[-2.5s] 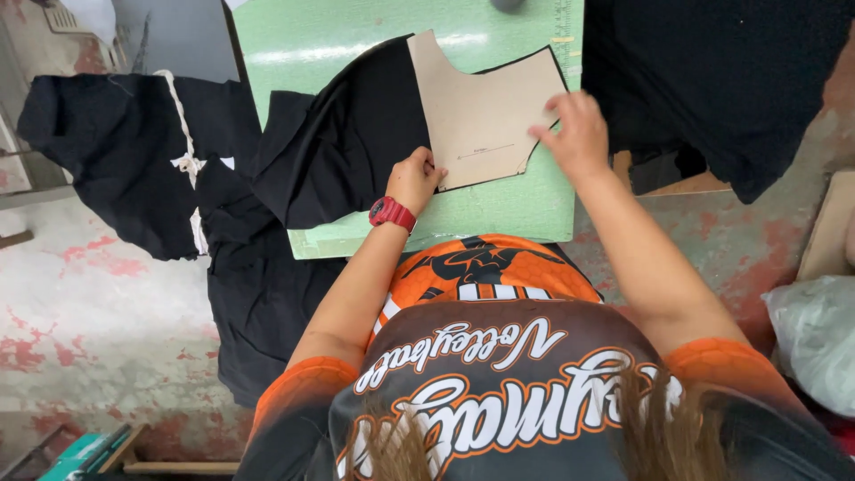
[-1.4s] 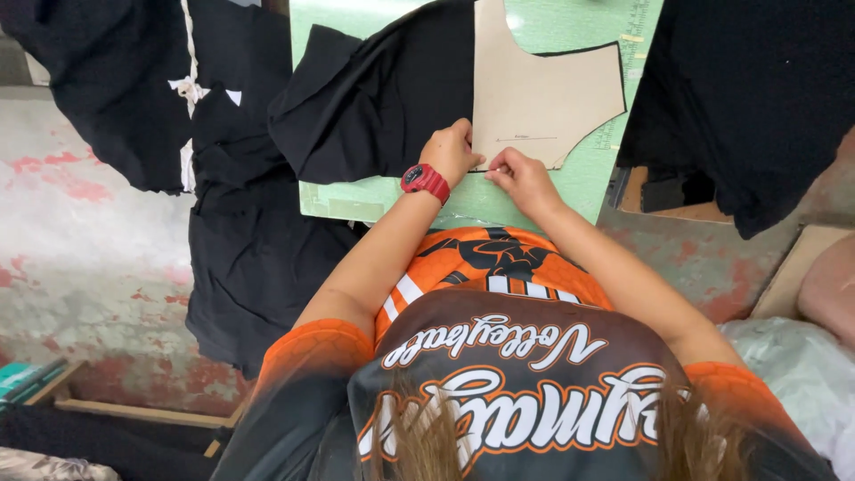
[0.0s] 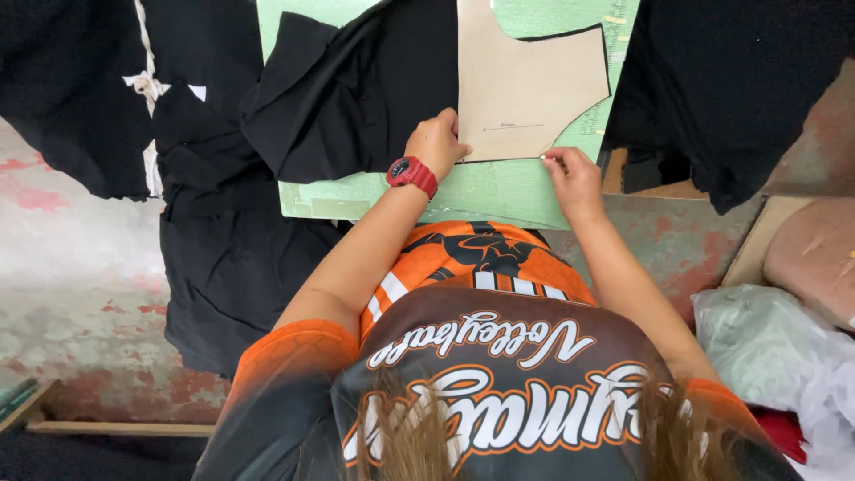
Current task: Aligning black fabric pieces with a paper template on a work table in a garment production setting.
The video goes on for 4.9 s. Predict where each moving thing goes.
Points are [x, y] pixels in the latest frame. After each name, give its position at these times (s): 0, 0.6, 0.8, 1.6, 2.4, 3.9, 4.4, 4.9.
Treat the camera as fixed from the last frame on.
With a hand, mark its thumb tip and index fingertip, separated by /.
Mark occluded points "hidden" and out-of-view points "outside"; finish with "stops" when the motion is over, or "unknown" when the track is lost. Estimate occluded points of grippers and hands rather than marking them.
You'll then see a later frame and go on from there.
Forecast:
beige paper template: [521, 88] [520, 88] [518, 86] [502, 108] [520, 104] outside outside outside
black fabric piece: [358, 96] [361, 96] [358, 96] [358, 83] [358, 83] [358, 83] [432, 91] [414, 99]
gray thread cone: outside outside outside outside [460, 169] outside stops
left hand: [468, 153]/[454, 136] [467, 153]/[455, 137] [467, 154]/[454, 138] [433, 133]/[429, 110] [450, 84]/[481, 46] outside outside [362, 61]/[350, 49]
right hand: [545, 159]/[547, 154] [538, 162]/[542, 167] [527, 157]/[544, 161] [582, 36]/[605, 27] [458, 180]/[472, 159] outside [578, 22]/[574, 18] outside/[354, 5]

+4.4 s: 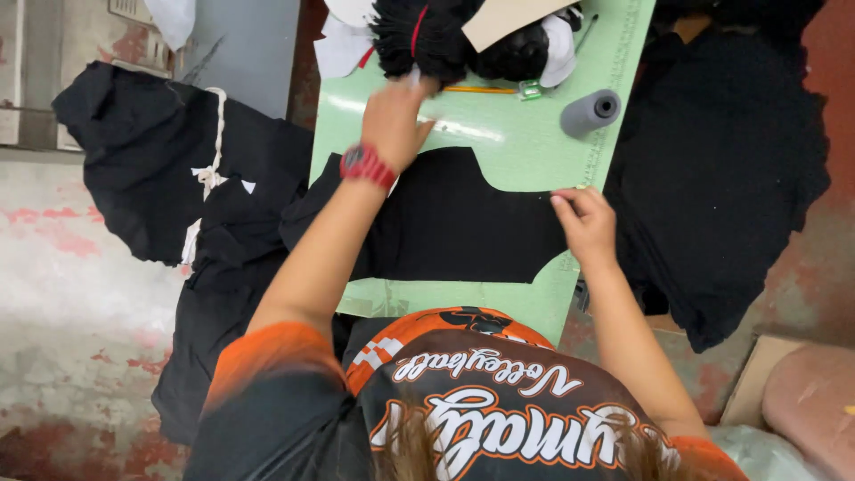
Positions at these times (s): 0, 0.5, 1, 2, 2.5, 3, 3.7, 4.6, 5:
black fabric piece: [441, 224] [426, 225] [420, 236] [449, 257] [465, 379] [536, 295] [437, 249] stops
left hand: [435, 120]/[435, 91] [389, 199]/[381, 192] [373, 199]/[376, 203] [306, 216]/[313, 187] [230, 284]/[245, 262] [225, 265]/[198, 244] [350, 277]/[345, 260] [423, 233]/[416, 194] [423, 234]/[415, 196]
right hand: [557, 198]/[554, 194] [395, 152]/[390, 161] [392, 215]/[395, 193] [639, 244]/[640, 220] [740, 385]/[740, 337] [827, 297]/[842, 315] [584, 297]/[586, 288] [475, 214]/[473, 212] [466, 217]/[469, 218]

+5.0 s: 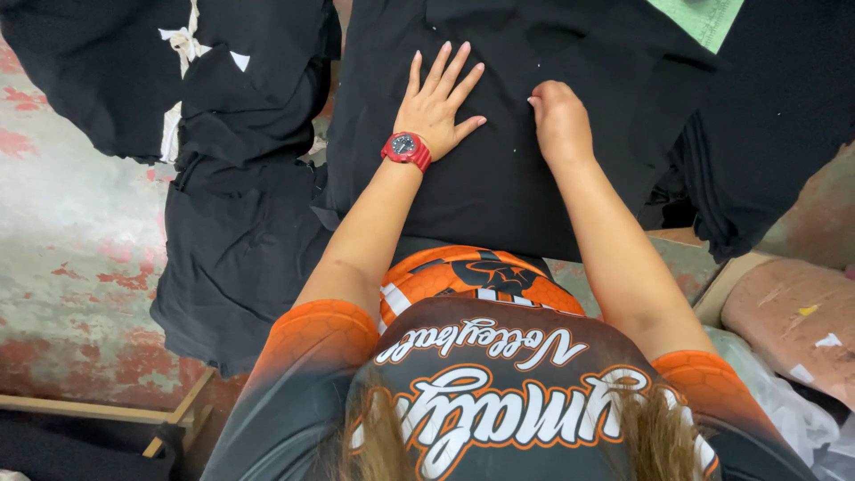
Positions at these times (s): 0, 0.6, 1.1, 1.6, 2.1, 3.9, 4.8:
black fabric piece: [505, 140] [505, 140] [505, 140] [535, 139] [817, 227] hidden hidden
black fabric piece: [234, 265] [234, 265] [234, 265] [234, 265] [234, 265] [234, 265] [216, 334]
small white chalk: [530, 100] [526, 126] [598, 139] hidden hidden hidden hidden
left hand: [487, 117]/[484, 64] [486, 117]/[483, 64] [420, 120]/[380, 66] [392, 221]/[354, 225] outside [299, 242]/[278, 241] [329, 241]/[330, 241]
right hand: [533, 99]/[536, 101] [531, 126]/[531, 123] [600, 147]/[609, 144] [609, 266]/[614, 275] outside outside [329, 240]/[336, 241]

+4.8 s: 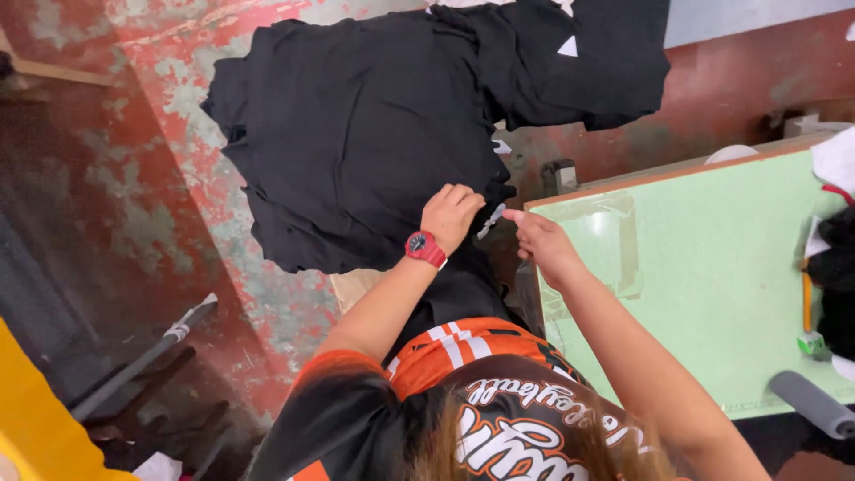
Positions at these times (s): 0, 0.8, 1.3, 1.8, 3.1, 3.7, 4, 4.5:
black fabric piece: [361, 140] [345, 158] [351, 161] [369, 173] [372, 166] [681, 337] [700, 340] [662, 317]
left hand: [484, 203]/[480, 202] [491, 241]/[495, 241] [505, 252]/[506, 251] [524, 279]/[524, 277] [553, 103]/[547, 53] [717, 257]/[779, 234] [643, 285]/[679, 249] [603, 280]/[642, 241]
right hand: [516, 215]/[504, 217] [502, 190]/[505, 191] [518, 211]/[507, 243] [529, 222]/[540, 243] [656, 424]/[656, 433] [621, 448]/[620, 451] [650, 392]/[680, 400] [709, 411]/[705, 411]

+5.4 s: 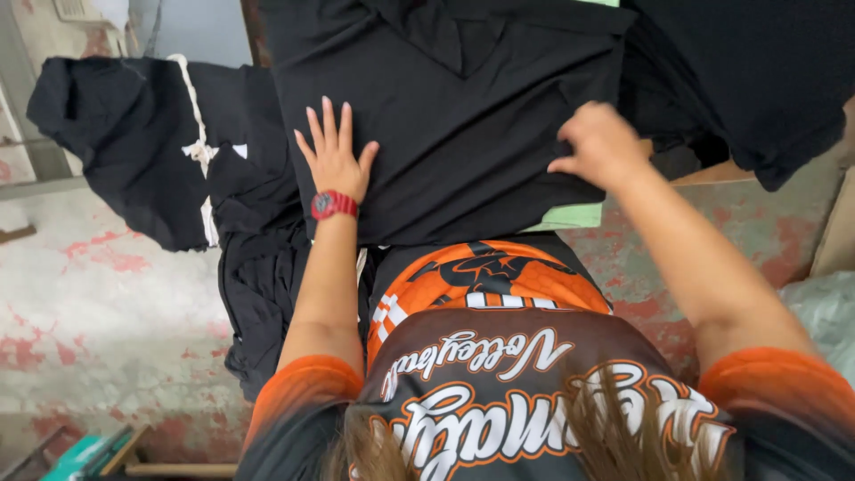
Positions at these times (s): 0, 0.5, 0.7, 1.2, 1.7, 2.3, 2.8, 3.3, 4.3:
black fabric piece: [448, 120] [441, 123] [437, 122] [439, 130] [513, 182] [391, 84] [422, 124] [438, 130] [448, 130]
left hand: [376, 144]/[345, 108] [330, 166]/[296, 137] [315, 159]/[314, 139] [292, 139]/[298, 138] [234, 191]/[226, 159] [203, 162]/[214, 153] [383, 152]/[353, 114] [432, 63]/[424, 41] [447, 43]/[446, 42]
right hand: [554, 159]/[571, 132] [725, 32]/[723, 31] [611, 114]/[610, 108] [639, 119]/[643, 117] [852, 86]/outside [621, 131]/[625, 143] [563, 177]/[571, 176] [591, 92]/[597, 96] [595, 126]/[614, 130]

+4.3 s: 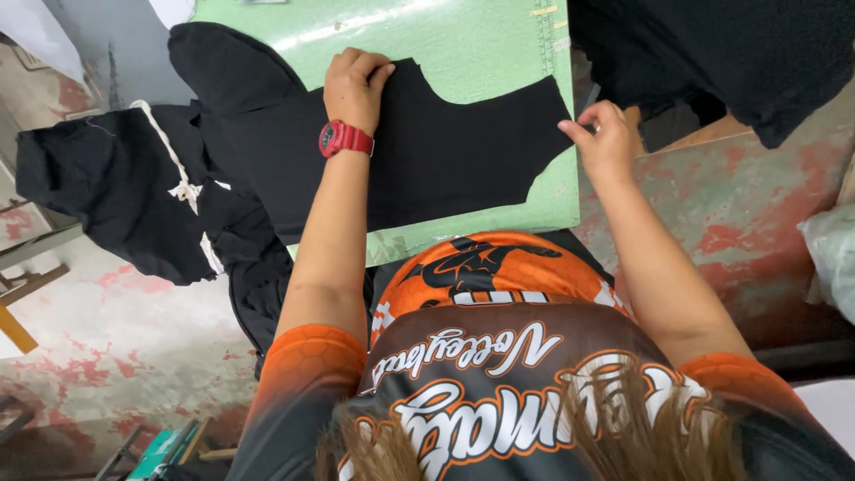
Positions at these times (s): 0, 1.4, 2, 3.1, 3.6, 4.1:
black fabric piece: [407, 154] [398, 158] [396, 153] [401, 132] [412, 131] [376, 122]
left hand: [389, 66]/[388, 66] [397, 91]/[393, 87] [400, 94]/[392, 71] [384, 47]/[379, 47] [405, 113]/[394, 79] [465, 143]/[450, 84]
right hand: [563, 123]/[583, 124] [571, 117]/[587, 127] [552, 110]/[578, 99] [565, 77]/[584, 84] [525, 105]/[554, 54] [532, 121]/[561, 69]

